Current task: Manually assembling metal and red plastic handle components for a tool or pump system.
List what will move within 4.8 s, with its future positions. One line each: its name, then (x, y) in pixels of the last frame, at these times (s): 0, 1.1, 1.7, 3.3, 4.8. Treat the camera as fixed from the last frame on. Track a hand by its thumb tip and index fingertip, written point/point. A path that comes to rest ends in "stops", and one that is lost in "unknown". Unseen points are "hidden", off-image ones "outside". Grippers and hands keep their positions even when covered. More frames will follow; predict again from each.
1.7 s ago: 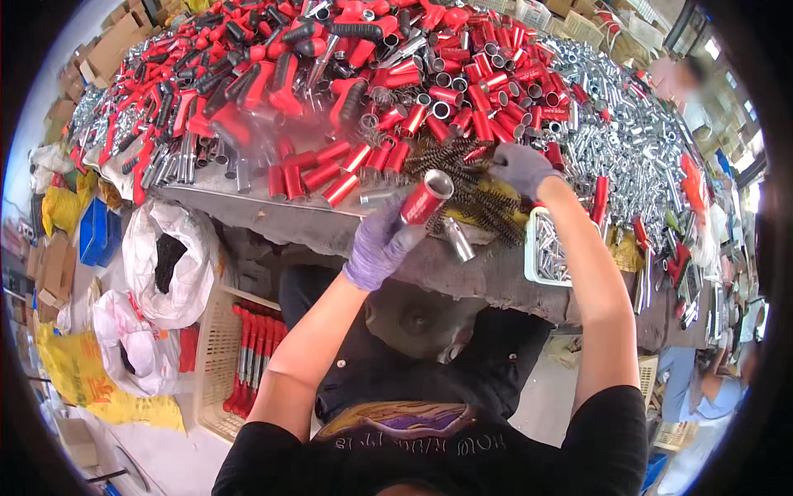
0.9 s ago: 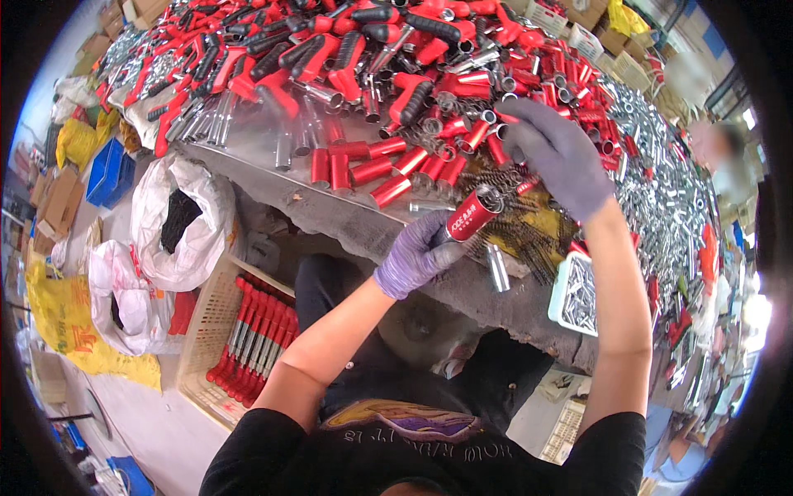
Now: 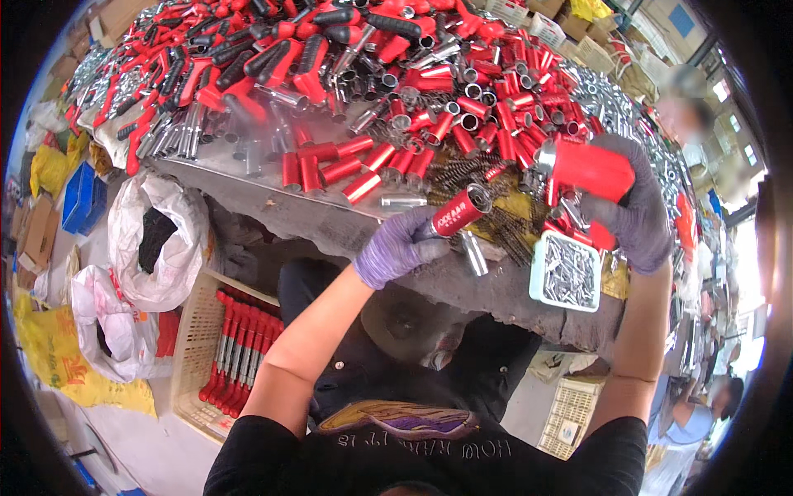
steel barrel with red sleeve: (457, 213) (483, 252) (484, 252) (482, 297) (494, 284)
red pistol-grip handle: (590, 174) (559, 233) (555, 252) (536, 347) (405, 298)
left hand: (450, 251)/(449, 218) (464, 277)/(464, 241) (462, 271)/(466, 239) (439, 275)/(455, 252) (504, 307)/(502, 284)
right hand: (594, 201)/(600, 133) (545, 259)/(545, 224) (544, 268)/(549, 230) (551, 343)/(525, 348) (549, 277)/(543, 259)

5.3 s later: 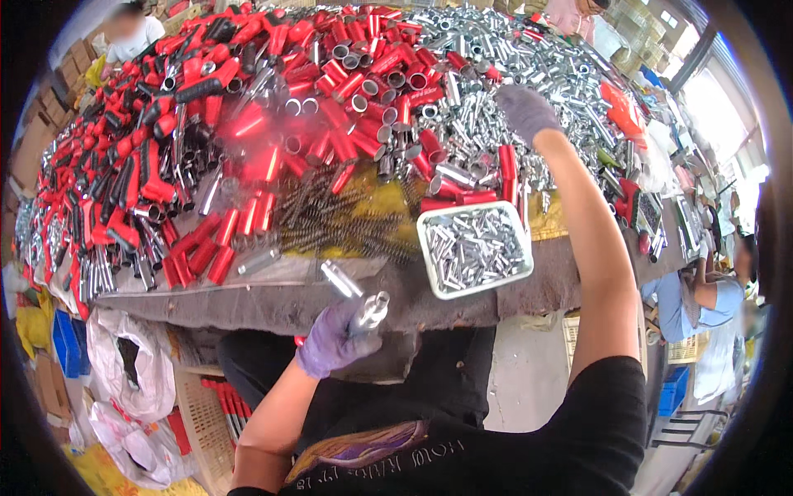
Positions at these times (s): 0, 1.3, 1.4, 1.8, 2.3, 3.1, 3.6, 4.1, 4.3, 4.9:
steel barrel with red sleeve: (364, 317) (371, 303) (369, 307) (371, 313) (359, 327) (357, 351) (385, 348) (377, 349) (380, 349) hidden
red pistol-grip handle: (301, 341) (297, 346) (293, 347) (292, 350) (288, 343) (418, 356) (403, 354) (401, 355) (400, 355) hidden
silver metal nozzle: hidden (417, 233) (375, 300) (386, 309) (389, 310) (302, 347) (359, 345) (355, 347) (359, 347) hidden
left hand: (380, 334)/(372, 317) (388, 322)/(385, 304) (389, 321)/(387, 294) (397, 329)/(395, 295) (401, 332)/(401, 294) (324, 341)/(323, 333) (409, 358)/(412, 355) (397, 347)/(402, 353) (399, 348)/(405, 352) (415, 373)/(416, 354)
right hand: (501, 100)/(501, 100) (427, 244)/(398, 222) (406, 301)/(370, 291) (375, 338)/(356, 297) (394, 336)/(375, 299) (418, 380)/(411, 348) (406, 368)/(404, 344) (405, 368)/(402, 344) (403, 368)/(402, 345) (392, 365)/(391, 344)

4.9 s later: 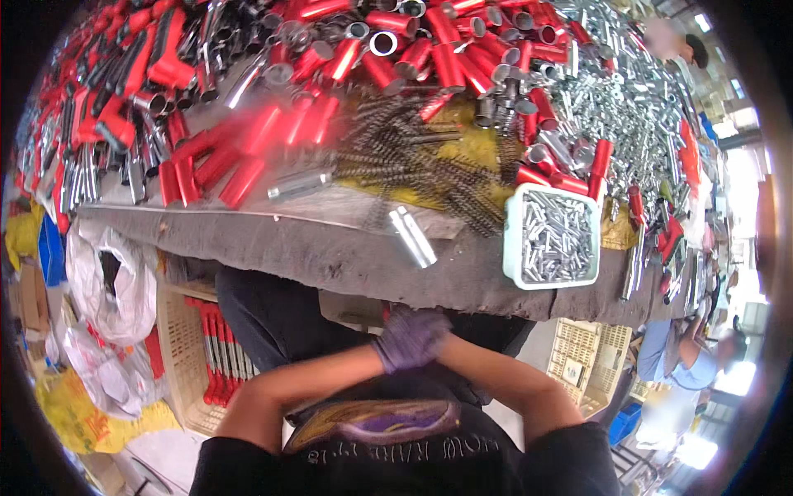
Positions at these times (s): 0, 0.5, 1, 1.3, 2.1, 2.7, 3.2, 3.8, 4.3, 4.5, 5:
steel barrel with red sleeve: hidden hidden (393, 288) (268, 325) (269, 356) (280, 360) (271, 371) hidden hidden hidden hidden
red pistol-grip handle: hidden hidden (464, 344) (365, 375) (273, 390) (279, 399) (272, 408) hidden hidden hidden hidden
silver metal nozzle: hidden hidden (316, 258) (174, 281) (265, 325) (288, 333) hidden hidden hidden hidden hidden
chrome tube: hidden hidden hidden hidden hidden hidden hidden hidden (224, 159) (390, 276) (498, 303)
left hand: (440, 347)/(446, 326) (422, 330)/(425, 320) (331, 242)/(343, 241) (190, 296)/(210, 283) (272, 378)/(264, 370) (277, 392)/(267, 386) (266, 394)/(254, 389) (231, 235)/(219, 216) (251, 218)/(254, 182) (408, 275)/(397, 227) (485, 310)/(517, 288)
right hand: (404, 322)/(408, 298) (389, 314)/(393, 298) (456, 325)/(444, 322) (351, 341)/(343, 354) (282, 383)/(281, 368) (287, 397)/(278, 382) (284, 404)/(283, 386) (222, 57)/(240, 51) (263, 230)/(263, 157) (452, 338)/(455, 297) (584, 204)/(588, 204)

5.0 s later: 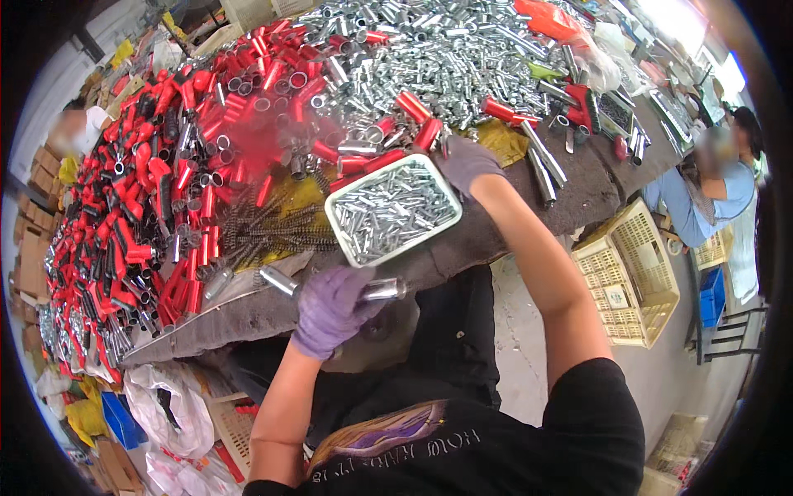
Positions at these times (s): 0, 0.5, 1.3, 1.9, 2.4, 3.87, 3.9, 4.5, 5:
chrome tube: (374, 291) (364, 284) (371, 280) (374, 276) (375, 274) (383, 286) stops
slotted steel shaft: hidden (502, 163) (493, 176) (501, 194) (517, 206) (441, 257) (437, 258) hidden hidden
thin steel rod: (545, 151) (545, 151) (545, 151) (545, 151) (546, 149) (461, 246) (459, 245) (422, 264) (526, 191)
left hand: (376, 303)/(374, 271) (367, 301)/(352, 277) (369, 299)/(358, 272) (369, 294)/(357, 270) (366, 288)/(357, 270) (368, 300)/(364, 274) stops
right hand: (440, 156)/(453, 152) (498, 138)/(493, 139) (525, 124)/(507, 156) (512, 151)/(496, 169) (551, 163)/(534, 172) (474, 176)/(458, 215) (476, 177)/(460, 220) (439, 228)/(421, 262) (492, 153)/(482, 152)

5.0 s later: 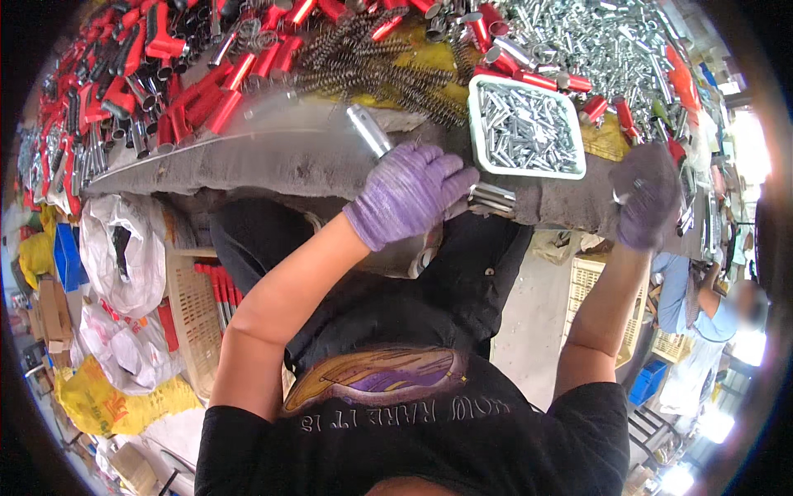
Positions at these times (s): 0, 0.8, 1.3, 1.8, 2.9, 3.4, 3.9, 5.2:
chrome tube: (486, 197) (425, 59) hidden hidden hidden hidden hidden hidden
slotted steel shaft: hidden hidden (446, 148) (270, 152) (309, 92) (339, 123) (412, 213) (410, 250)
chrome tube: hidden hidden hidden hidden hidden (476, 71) (513, 108) (435, 216)
left hand: (460, 209)/(471, 177) (429, 104)/(412, 83) (440, 165)/(453, 128) (262, 167)/(284, 165) (298, 123)/(308, 102) (313, 159)/(326, 139) (392, 238)/(402, 226) (416, 266)/(432, 222)
right hand: (652, 159)/(631, 146) (600, 137)/(607, 136) (439, 39)/(432, 60) (289, 20)/(300, 2) (408, 32)/(435, 31) (483, 30)/(473, 28) (570, 68)/(553, 29) (518, 128)/(522, 118)

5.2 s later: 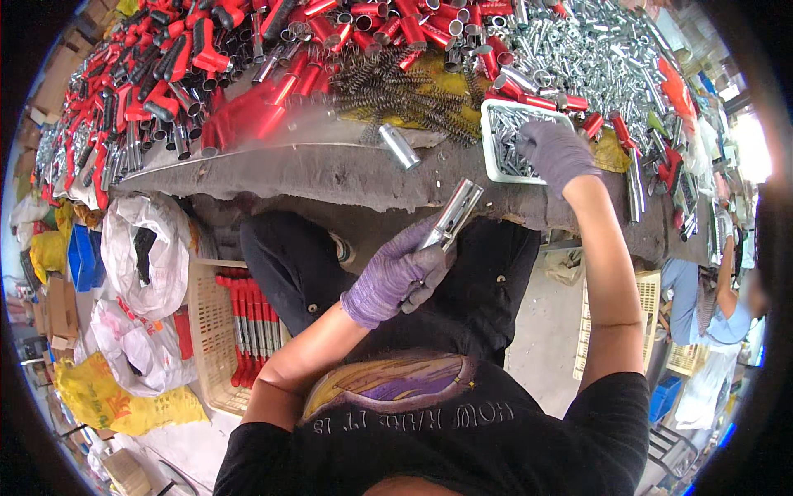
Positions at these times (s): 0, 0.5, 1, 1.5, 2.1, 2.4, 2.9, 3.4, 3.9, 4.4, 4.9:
slotted steel shaft: (434, 243) (424, 245) (425, 254) (419, 274) (411, 298) (395, 297) (395, 298) hidden hidden hidden hidden
chrome tube: (455, 213) (447, 209) (445, 227) (455, 248) (447, 228) (413, 221) (421, 219) (411, 239) (383, 246) (360, 229) (377, 233)
small steel pin: hidden (464, 203) (462, 231) hidden hidden hidden hidden hidden hidden hidden hidden
pale green tray of pins: (523, 141) (523, 141) (523, 141) (523, 141) (488, 140) (495, 137) stops
red metal sleeve: hidden hidden hidden (591, 121) (591, 121) (597, 127) (580, 123) (467, 218) (373, 230) (345, 213) (342, 212)
dark coil spring: hidden hidden hidden hidden hidden hidden hidden hidden hidden (419, 71) (349, 171)
left hand: (440, 255)/(452, 221) (438, 244)/(450, 220) (449, 258)/(443, 219) (446, 285)/(452, 257) (438, 251)/(454, 243) (407, 242)/(423, 230) (413, 241)/(425, 233) (405, 269)/(403, 252) (383, 261)/(391, 233) (362, 243)/(370, 218) (373, 244)/(393, 214)
right hand: (523, 142)/(527, 133) (484, 208)/(472, 185) (471, 228)/(462, 193) (488, 202)/(491, 182) (543, 132)/(546, 142) (590, 129)/(603, 120) (601, 114)/(592, 117) (474, 237)/(473, 188) (409, 162)/(400, 134) (426, 62)/(430, 50) (373, 166)/(363, 147)

